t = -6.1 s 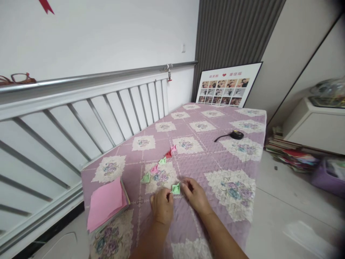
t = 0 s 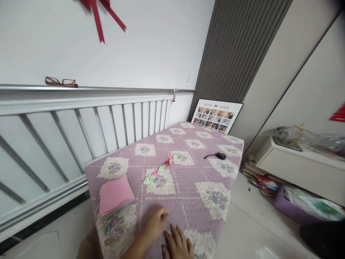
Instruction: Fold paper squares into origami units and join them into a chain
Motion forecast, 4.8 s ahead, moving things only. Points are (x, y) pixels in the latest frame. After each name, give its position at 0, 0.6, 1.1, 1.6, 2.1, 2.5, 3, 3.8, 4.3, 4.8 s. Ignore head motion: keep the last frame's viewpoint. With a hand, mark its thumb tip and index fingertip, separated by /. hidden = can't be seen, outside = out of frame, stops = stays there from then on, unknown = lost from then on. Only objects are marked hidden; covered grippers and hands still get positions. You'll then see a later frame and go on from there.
pink paper sheet: (115, 194) (115, 194) (115, 192) (150, 244) outside outside outside outside outside outside
left hand: (164, 217)/(169, 215) (117, 201)/(118, 191) (109, 195)/(114, 193) outside outside outside outside outside outside outside/(132, 258)
right hand: (166, 246)/(164, 231) (164, 242)/(163, 230) (164, 242)/(163, 230) (169, 248)/(172, 224) outside outside outside outside outside outside

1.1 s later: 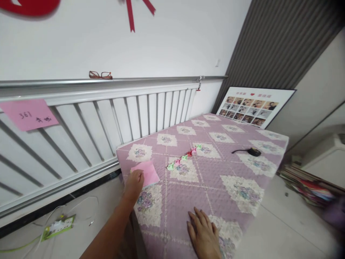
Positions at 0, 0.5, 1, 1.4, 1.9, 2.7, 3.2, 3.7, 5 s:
pink paper sheet: (146, 173) (178, 221) (174, 234) (175, 246) (176, 237) stops
left hand: (142, 175)/(145, 174) (165, 236)/(172, 238) (161, 246)/(168, 239) (159, 253)/(164, 250) (159, 237)/(154, 244) outside/(179, 247) outside/(181, 251) outside/(163, 227) (163, 245)/(167, 245)
right hand: (190, 223)/(189, 213) (195, 229)/(199, 209) (191, 255)/(186, 250) outside/(186, 255) (188, 244)/(191, 251) (189, 245)/(192, 252) outside/(164, 231) outside/(190, 237) (174, 252)/(174, 250)

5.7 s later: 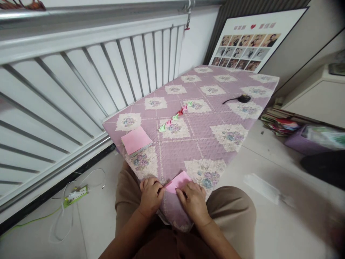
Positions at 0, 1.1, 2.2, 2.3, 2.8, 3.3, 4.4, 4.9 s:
left hand: (163, 187)/(163, 190) (165, 186)/(164, 185) (159, 196)/(164, 190) (163, 194)/(164, 190) (168, 191)/(170, 188) (169, 190)/(170, 187) (177, 192)/(179, 183) (175, 189)/(177, 187)
right hand: (179, 189)/(182, 194) (178, 187)/(183, 193) (183, 199)/(180, 194) (181, 196)/(181, 194) (179, 193)/(182, 193) (180, 192)/(182, 194) (182, 181)/(184, 190) (183, 185)/(181, 186)

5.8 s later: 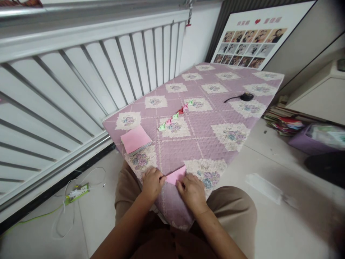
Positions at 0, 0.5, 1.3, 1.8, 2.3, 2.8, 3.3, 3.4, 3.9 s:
pink paper sheet: (176, 176) (176, 176) (176, 177) (178, 177) (175, 179) (179, 184) (174, 190) (173, 192) (171, 194)
left hand: (164, 177)/(162, 179) (165, 177)/(163, 177) (164, 192)/(167, 181) (179, 197)/(180, 184) (179, 198)/(180, 184) (172, 196)/(171, 178) (178, 197)/(181, 193) (177, 198)/(180, 194) (176, 199)/(179, 197)
right hand: (179, 181)/(182, 185) (179, 181)/(182, 185) (183, 195)/(180, 186) (186, 189)/(182, 186) (177, 179)/(175, 174) (180, 179)/(182, 178) (179, 189)/(179, 185) (180, 191)/(178, 184) (181, 202)/(176, 198)

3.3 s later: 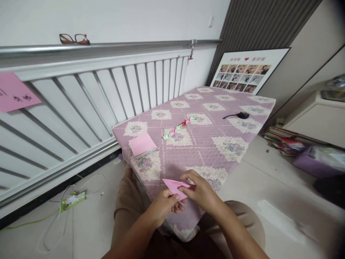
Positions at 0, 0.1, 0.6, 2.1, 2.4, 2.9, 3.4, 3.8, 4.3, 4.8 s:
pink paper sheet: (177, 189) (177, 189) (176, 189) (178, 197) (178, 204) (179, 212) (183, 222) (183, 225) (188, 234) (187, 236)
left hand: (182, 194)/(184, 194) (181, 194)/(183, 194) (180, 195)/(182, 196) (175, 195)/(176, 198) (173, 197)/(176, 199) (175, 204)/(176, 187) (178, 211)/(189, 201) (180, 214)/(191, 204) (179, 219)/(188, 212) (178, 232)/(175, 230)
right hand: (182, 186)/(182, 182) (183, 186)/(182, 180) (185, 194)/(180, 190) (182, 205)/(182, 209) (188, 206)/(176, 204) (181, 211)/(178, 213) (184, 218)/(185, 222) (184, 220)/(185, 223) (185, 225)/(187, 228) (191, 229)/(192, 230)

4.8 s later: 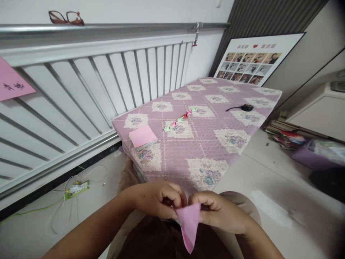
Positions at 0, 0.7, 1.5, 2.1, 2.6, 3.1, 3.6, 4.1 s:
pink paper sheet: (189, 223) (187, 210) (187, 209) (184, 204) (187, 205) (186, 190) (187, 184) (184, 185)
left hand: (181, 220)/(177, 218) (180, 220)/(181, 213) (182, 220)/(184, 222) (176, 213)/(181, 214) (179, 213)/(188, 210) (177, 194)/(180, 192) (185, 194)/(179, 168) (186, 192)/(187, 193)
right hand: (194, 217)/(195, 217) (193, 208)/(185, 206) (192, 208)/(184, 206) (193, 207)/(186, 206) (197, 207)/(194, 208) (195, 193)/(202, 201) (194, 192)/(198, 199) (192, 192)/(194, 202)

